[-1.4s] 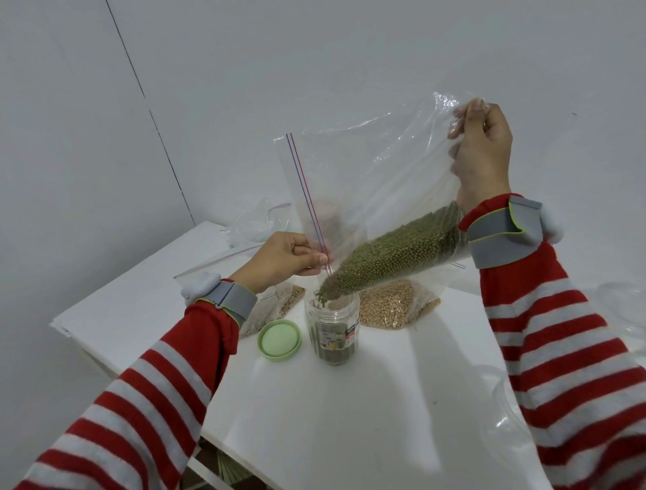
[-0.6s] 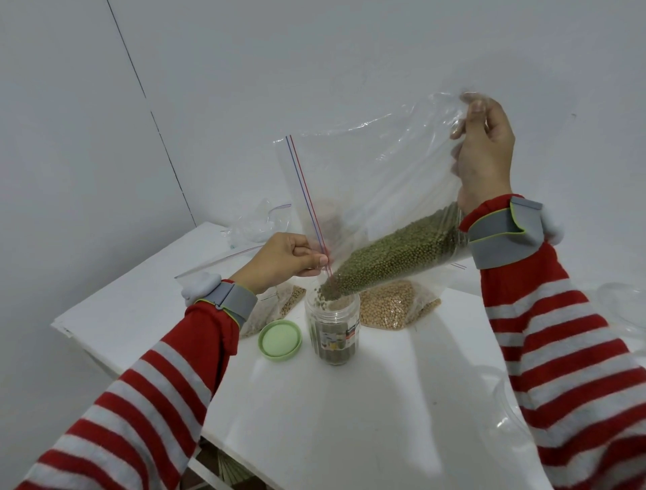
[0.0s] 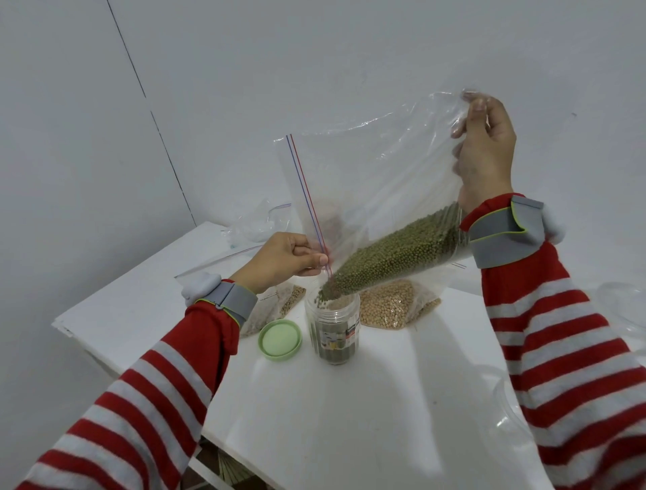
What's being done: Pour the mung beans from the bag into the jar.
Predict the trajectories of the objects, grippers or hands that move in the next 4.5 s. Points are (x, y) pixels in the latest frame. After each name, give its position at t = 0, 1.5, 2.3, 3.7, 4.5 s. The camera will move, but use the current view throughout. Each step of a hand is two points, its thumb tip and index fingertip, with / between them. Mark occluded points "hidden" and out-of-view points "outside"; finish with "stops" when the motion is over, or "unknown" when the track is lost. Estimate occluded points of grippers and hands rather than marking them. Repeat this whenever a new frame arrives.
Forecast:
right hand: (482, 100)/(462, 96) (475, 95)/(455, 93) (477, 97)/(456, 95) (477, 91)/(456, 89) (475, 88)/(455, 88)

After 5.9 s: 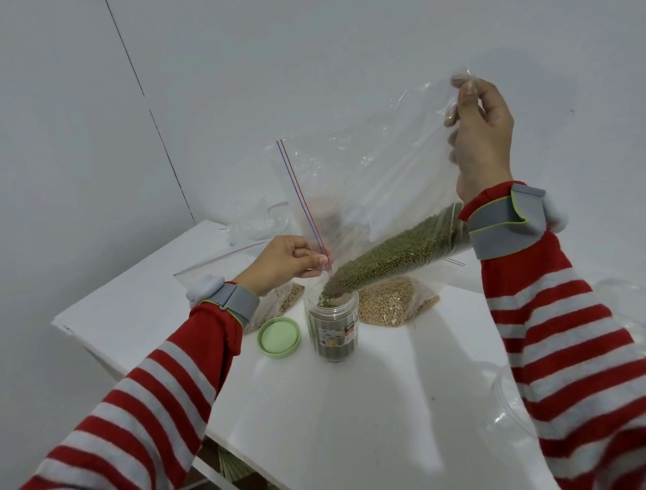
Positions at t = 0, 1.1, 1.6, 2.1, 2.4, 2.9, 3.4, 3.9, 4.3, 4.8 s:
right hand: (471, 81)/(451, 81) (466, 79)/(448, 79) (465, 79)/(447, 77) (468, 75)/(449, 75) (466, 74)/(448, 73) (464, 72)/(447, 70) (465, 67)/(446, 65) (462, 66)/(444, 62) (459, 64)/(441, 60) (457, 61)/(440, 57)

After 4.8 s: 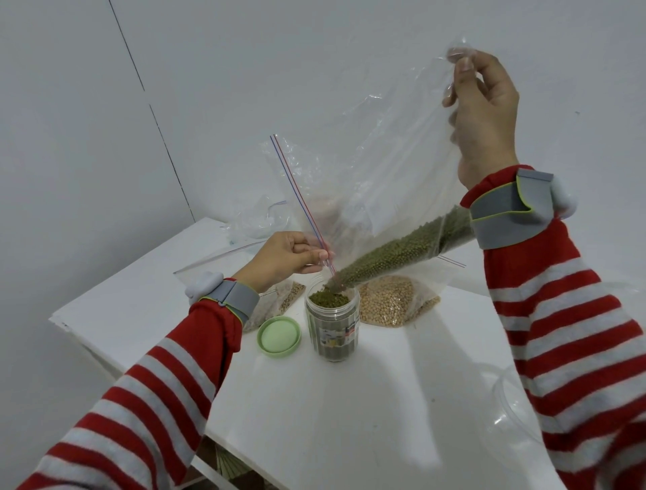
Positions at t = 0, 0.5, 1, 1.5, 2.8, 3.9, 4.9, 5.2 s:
zip bag of mung beans: (381, 194) (382, 193) (379, 192) (379, 192) (382, 192) (404, 282) (396, 294) (397, 294)
left hand: (327, 256)/(330, 249) (327, 254)/(330, 247) (326, 254)/(329, 248) (326, 255)/(329, 249) (327, 257)/(329, 251) (369, 264)/(373, 259) (348, 293)/(338, 274) (351, 285)/(341, 268)
right hand: (464, 60)/(446, 56) (466, 61)/(448, 55) (460, 58)/(444, 51) (461, 57)/(445, 50) (467, 55)/(451, 49) (422, 196)/(409, 164) (367, 257)/(353, 261) (371, 258)/(352, 257)

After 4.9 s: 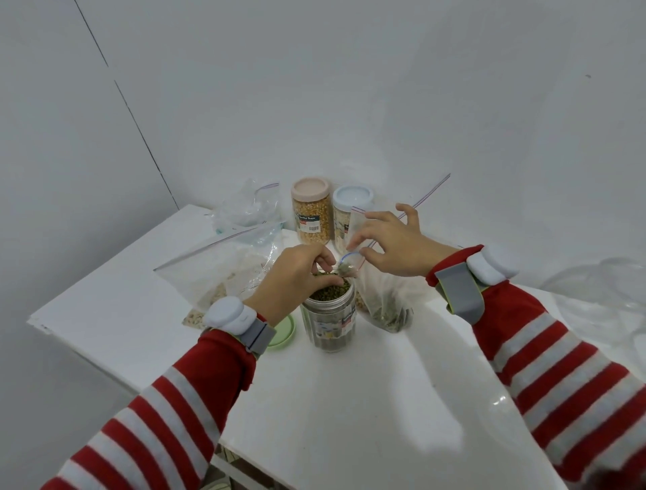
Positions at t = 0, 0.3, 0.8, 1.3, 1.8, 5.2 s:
zip bag of mung beans: (394, 283) (395, 283) (401, 279) (413, 278) (404, 280) (409, 272)
green jar lid: (283, 330) (283, 330) (283, 330) (283, 330) (283, 330) (341, 294)
left hand: (343, 284)/(331, 263) (346, 275)/(335, 257) (359, 260)/(356, 239) (386, 234)/(381, 226) (349, 227)/(343, 205) (364, 263)/(353, 248)
right hand: (362, 245)/(348, 249) (366, 245)/(346, 245) (380, 256)/(357, 235) (389, 226)/(385, 212) (382, 214)/(385, 205) (315, 328)/(342, 276)

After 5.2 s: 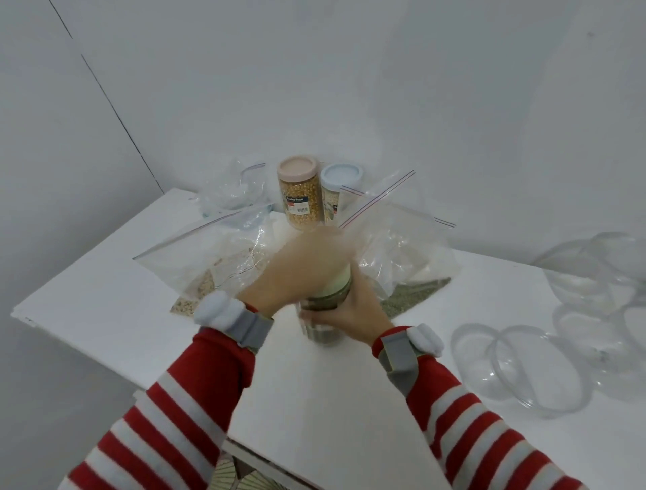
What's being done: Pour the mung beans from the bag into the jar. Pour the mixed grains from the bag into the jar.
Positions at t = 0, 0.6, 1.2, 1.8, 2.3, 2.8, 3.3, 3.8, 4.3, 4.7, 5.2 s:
zip bag of mung beans: (399, 253) (392, 268) (338, 281) (374, 285) (375, 289) (413, 315) (405, 328) (405, 341) (392, 298) (372, 273) (376, 277)
clear labeled mung bean jar: (325, 308) (444, 131) (391, 212) (397, 209) stops
green jar lid: (328, 278) (462, 79) (397, 184) stops
clear round plastic container: (510, 366) (510, 366) (510, 366) (510, 366) (471, 374) (346, 354) (344, 364) (340, 369) (339, 346) (339, 347) (345, 348)
clear round container lid: (540, 369) hidden hidden hidden (484, 364) (343, 343) (342, 351) (337, 359) (334, 330) (334, 332) (343, 336)
left hand: (351, 245)/(341, 229) (365, 251)/(354, 257) (310, 253)/(274, 239) (364, 254)/(364, 226) (367, 252)/(346, 237) (367, 337)/(382, 290) (354, 357)/(378, 327) (346, 379)/(377, 344) (348, 274)/(358, 275) (362, 261)/(350, 255) (365, 354)/(370, 312)
right hand: (303, 313)/(330, 259) (417, 122)/(473, 91) (368, 212)/(411, 189) (440, 192)/(460, 164) (465, 409)/(463, 312) (334, 389)/(349, 316) (323, 381)/(331, 340) (325, 384)/(326, 324) (334, 382)/(339, 310) (334, 386)/(338, 306) (335, 379)/(342, 312)

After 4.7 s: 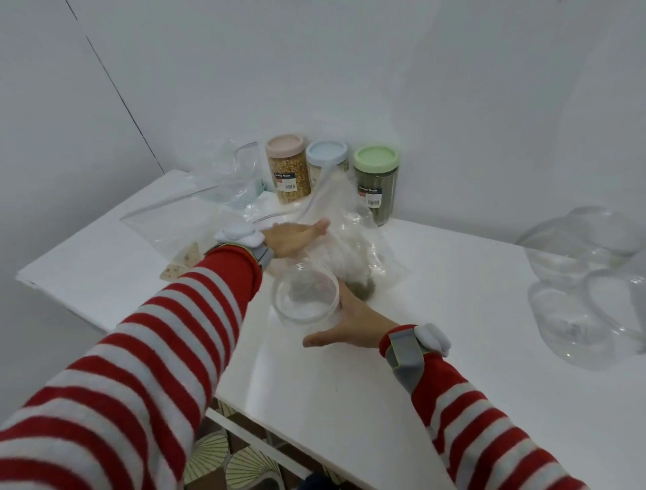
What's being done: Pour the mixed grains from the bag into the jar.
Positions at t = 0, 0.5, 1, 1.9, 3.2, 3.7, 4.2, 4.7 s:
zip bag of mung beans: (348, 242) (346, 241) (346, 241) (330, 222) (399, 210) (406, 223) (400, 225) (383, 232)
clear round plastic container: (308, 306) (315, 309) (308, 314) (311, 303) (311, 303) (311, 303) (301, 300) (313, 274)
clear round container lid: (305, 293) (310, 294) (311, 290) (251, 294) hidden hidden hidden hidden
left hand: (335, 227)/(330, 226) (330, 311)/(340, 276) (317, 318)/(336, 267) (279, 212)/(263, 180) (319, 229)/(322, 232) (380, 186)/(370, 195) (388, 182)/(382, 185) (382, 178)/(366, 183)
right hand: (301, 342)/(313, 272) (304, 337)/(315, 277) (304, 343)/(315, 276) (383, 204)/(381, 208) (342, 234)/(339, 240) (428, 246)/(428, 241) (300, 341)/(313, 268) (320, 333)/(337, 278)

